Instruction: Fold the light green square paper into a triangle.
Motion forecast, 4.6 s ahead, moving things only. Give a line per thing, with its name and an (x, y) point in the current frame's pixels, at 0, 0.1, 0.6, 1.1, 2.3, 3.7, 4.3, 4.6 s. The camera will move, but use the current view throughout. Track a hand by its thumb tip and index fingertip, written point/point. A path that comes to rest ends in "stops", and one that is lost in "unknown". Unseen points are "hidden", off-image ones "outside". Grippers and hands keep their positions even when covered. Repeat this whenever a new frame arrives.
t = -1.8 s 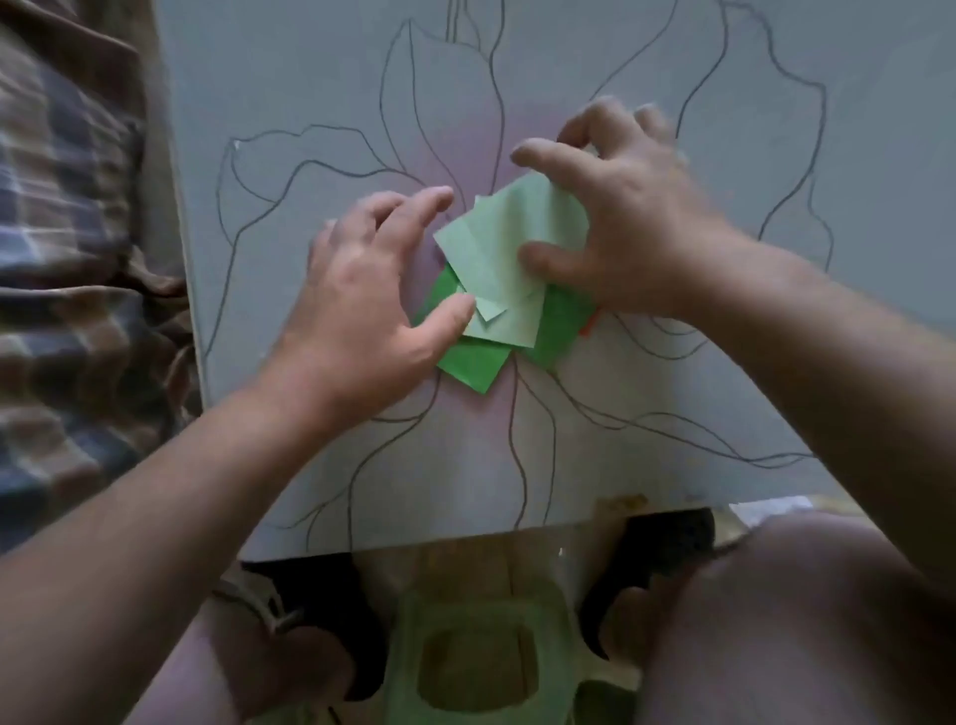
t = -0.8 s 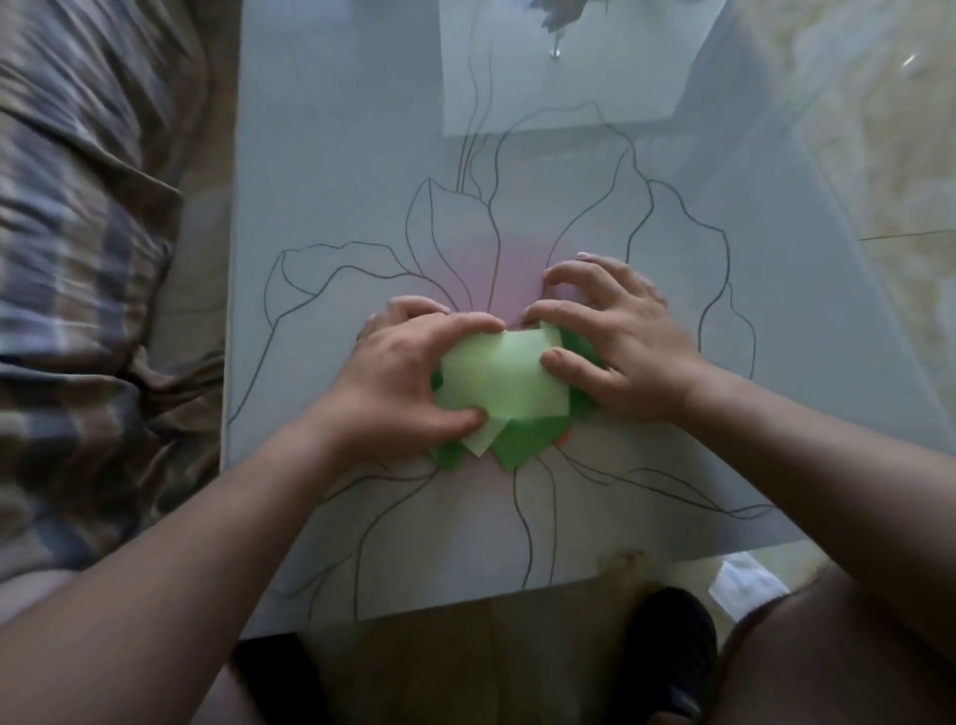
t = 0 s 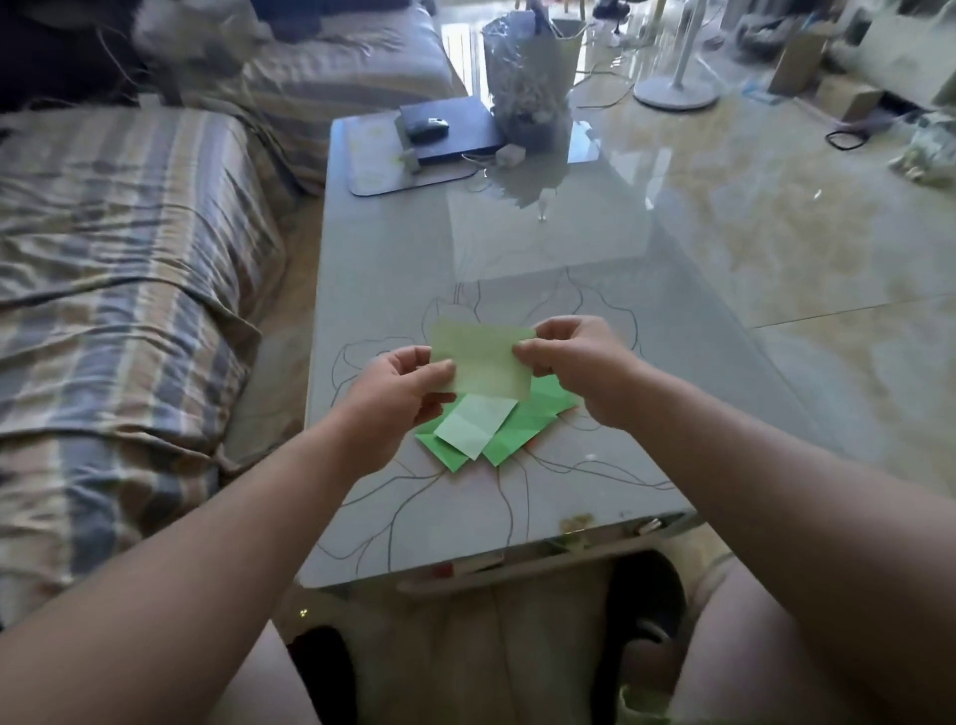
light green paper sheet: (481, 360) (474, 362) (457, 361) (463, 344) (461, 328) (465, 332) (486, 338) (433, 310)
left hand: (452, 370)/(456, 365) (444, 374)/(448, 367) (432, 356)/(438, 338) (441, 362)/(447, 350) (449, 341)/(462, 335) (450, 346)/(466, 313) (466, 344)/(467, 317) (447, 326)/(440, 319)
right hand: (517, 353)/(524, 355) (507, 354)/(513, 347) (473, 363)/(474, 318) (476, 360)/(478, 339) (491, 349)/(465, 311) (489, 336)/(492, 340) (515, 328)/(492, 275) (493, 353)/(465, 270)

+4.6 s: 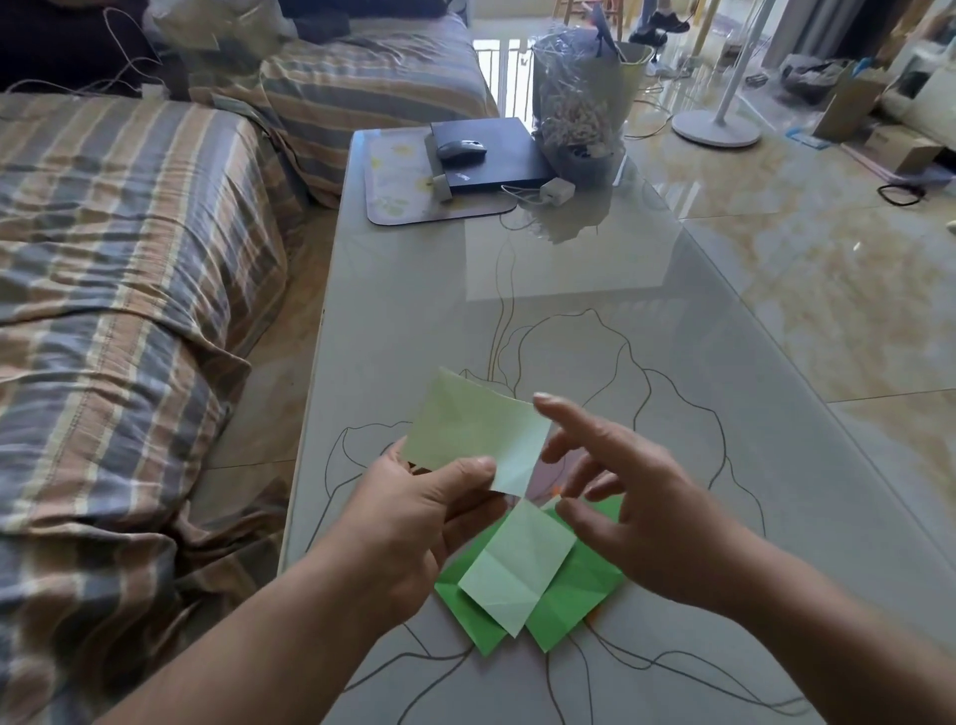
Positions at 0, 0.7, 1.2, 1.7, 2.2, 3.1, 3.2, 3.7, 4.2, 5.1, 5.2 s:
light green paper sheet: (475, 432) (525, 466) (520, 503) (533, 493) (539, 508) (535, 517) (535, 517) (532, 513) (527, 502) (537, 506) (531, 498)
left hand: (498, 466)/(483, 440) (499, 486)/(497, 456) (500, 530)/(533, 463) (521, 507)/(528, 441) (523, 473)/(520, 467) (536, 478)/(531, 473) (533, 479)/(530, 472) (527, 483)/(525, 476) (521, 471)/(518, 461) (530, 475)/(525, 463) (524, 468)/(519, 458)
right hand: (559, 505)/(536, 397) (553, 490)/(551, 488) (542, 502)/(564, 495) (545, 479)/(556, 433) (553, 469)/(557, 451) (556, 468)/(558, 463) (556, 467)/(561, 463) (587, 460)/(589, 455) (567, 450)/(556, 470) (540, 478)/(537, 477) (540, 477)/(535, 475)

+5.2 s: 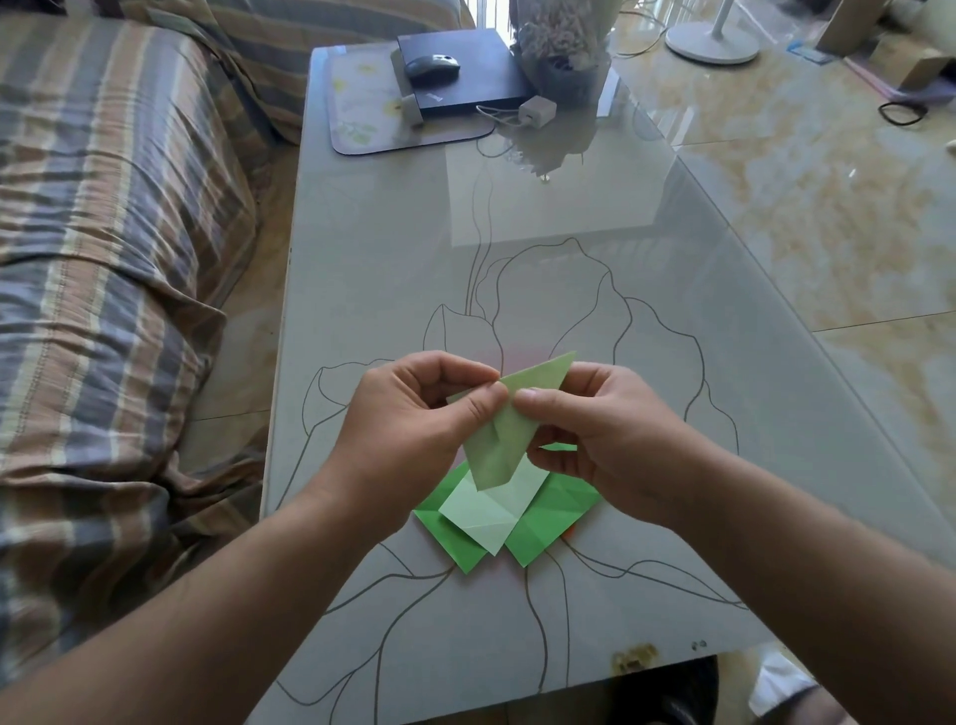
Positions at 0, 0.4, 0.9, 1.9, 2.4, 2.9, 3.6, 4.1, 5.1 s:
light green paper sheet: (503, 422) (505, 413) (509, 420) (505, 421) (496, 398) (493, 403) (488, 392) (504, 414) (510, 427)
left hand: (496, 392)/(491, 382) (491, 385)/(484, 375) (498, 394)/(492, 384) (491, 394)/(488, 384) (482, 376)/(475, 365) (475, 377)/(470, 368) (465, 368)/(461, 359) (488, 386)/(484, 378) (497, 398)/(495, 388)
right hand: (513, 400)/(508, 398) (527, 395)/(521, 367) (542, 384)/(541, 334) (548, 366)/(551, 322) (509, 406)/(516, 353) (499, 431)/(499, 367) (492, 444)/(493, 365) (534, 403)/(532, 336) (570, 367)/(563, 315)

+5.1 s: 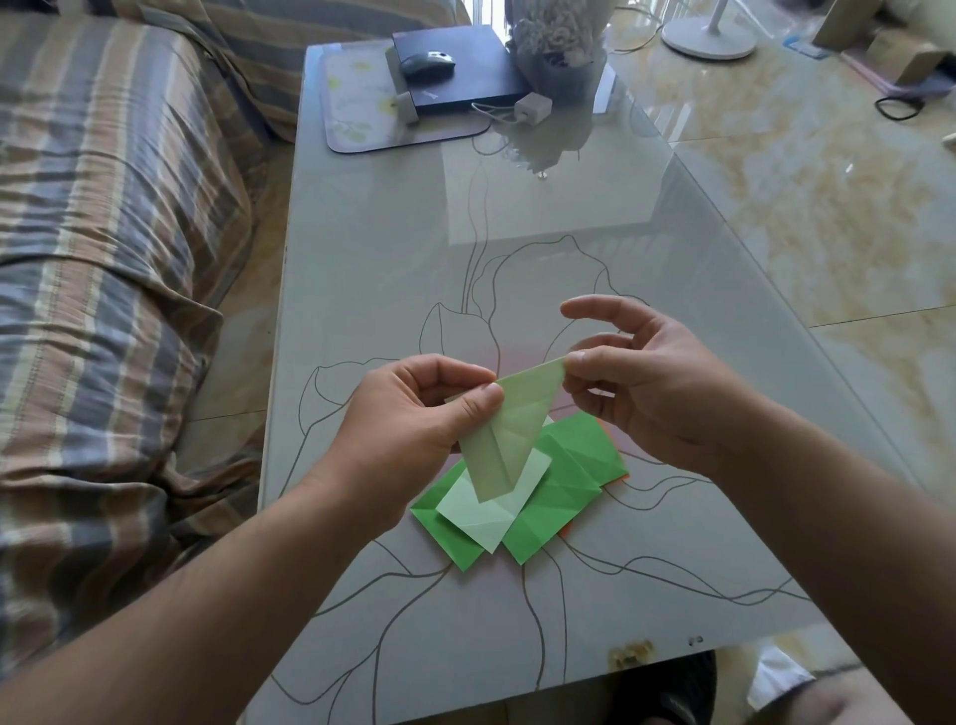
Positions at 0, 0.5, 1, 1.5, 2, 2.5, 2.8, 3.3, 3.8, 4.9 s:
light green paper sheet: (506, 425) (500, 443) (518, 361) (508, 364) (518, 373) (520, 384) (524, 387) (526, 382) (517, 342) (521, 370)
left hand: (493, 396)/(490, 386) (500, 407)/(503, 404) (504, 407)/(486, 362) (489, 387)/(484, 384) (486, 383)/(481, 392) (474, 378)/(479, 387) (485, 385)/(485, 380) (460, 376)/(476, 371) (468, 367)/(469, 354) (480, 383)/(476, 376)
right hand: (566, 365)/(559, 313) (559, 366)/(550, 330) (532, 402)/(531, 364) (530, 399)/(525, 374) (534, 378)/(532, 370) (538, 378)/(530, 373) (544, 370)/(540, 369) (548, 367)/(545, 363) (535, 368)/(537, 356) (532, 357)/(553, 369)

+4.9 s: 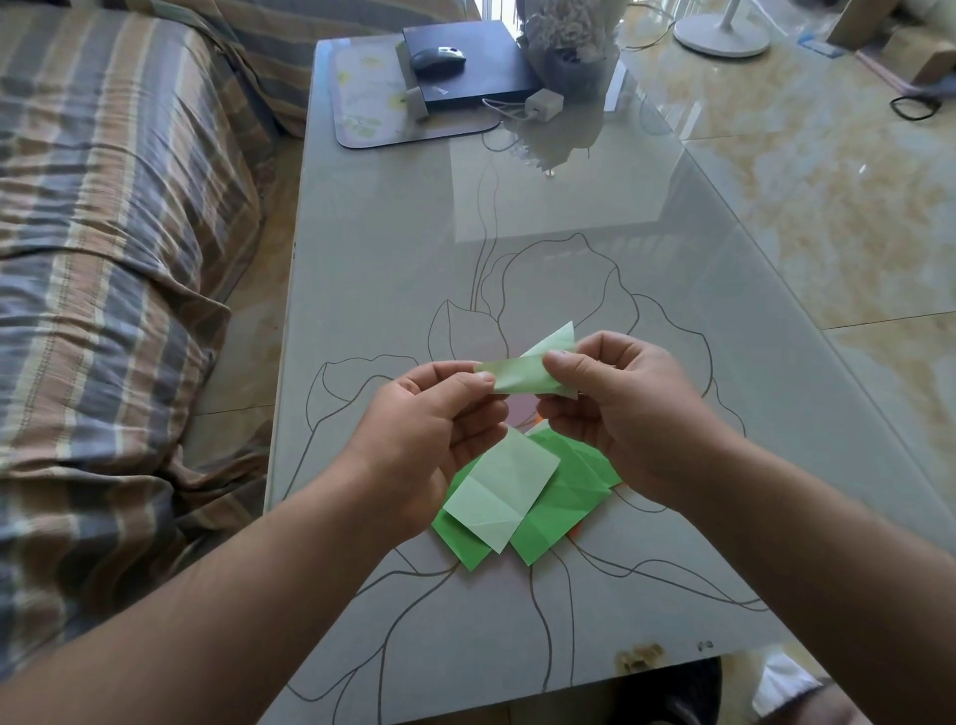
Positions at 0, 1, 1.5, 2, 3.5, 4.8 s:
left hand: (491, 381)/(486, 374) (499, 395)/(509, 395) (490, 388)/(498, 385) (509, 406)/(513, 398) (513, 420)/(498, 396) (479, 388)/(488, 366)
right hand: (544, 356)/(565, 368) (541, 384)/(559, 364) (564, 333)/(553, 346) (553, 373)/(565, 335) (531, 388)/(547, 331) (535, 402)/(537, 345)

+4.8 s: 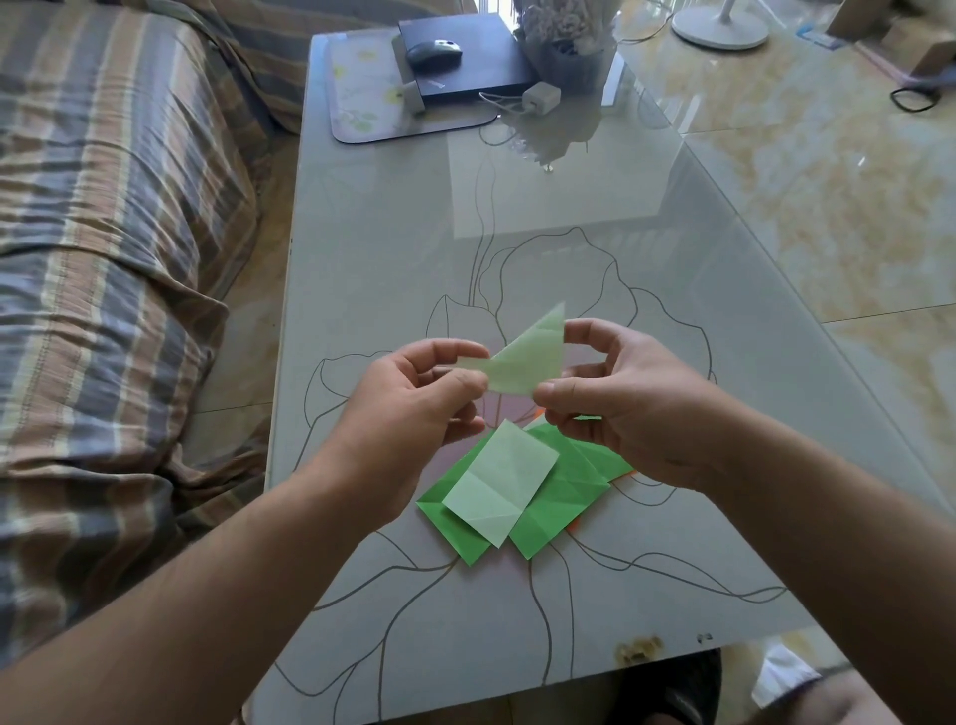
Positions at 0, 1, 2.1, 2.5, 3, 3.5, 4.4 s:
light green paper sheet: (524, 359) (516, 351) (512, 367) (516, 371) (509, 386) (467, 409) (519, 419)
left hand: (477, 382)/(486, 360) (472, 360)/(451, 332) (450, 370)/(459, 338) (458, 374)/(486, 366) (492, 409)/(502, 367) (454, 381)/(478, 349) (518, 414)/(507, 358)
right hand: (533, 395)/(535, 339) (516, 386)/(533, 339) (534, 380)/(553, 340) (541, 376)/(565, 331) (541, 378)/(534, 352) (482, 428)/(490, 393) (517, 424)/(506, 366)

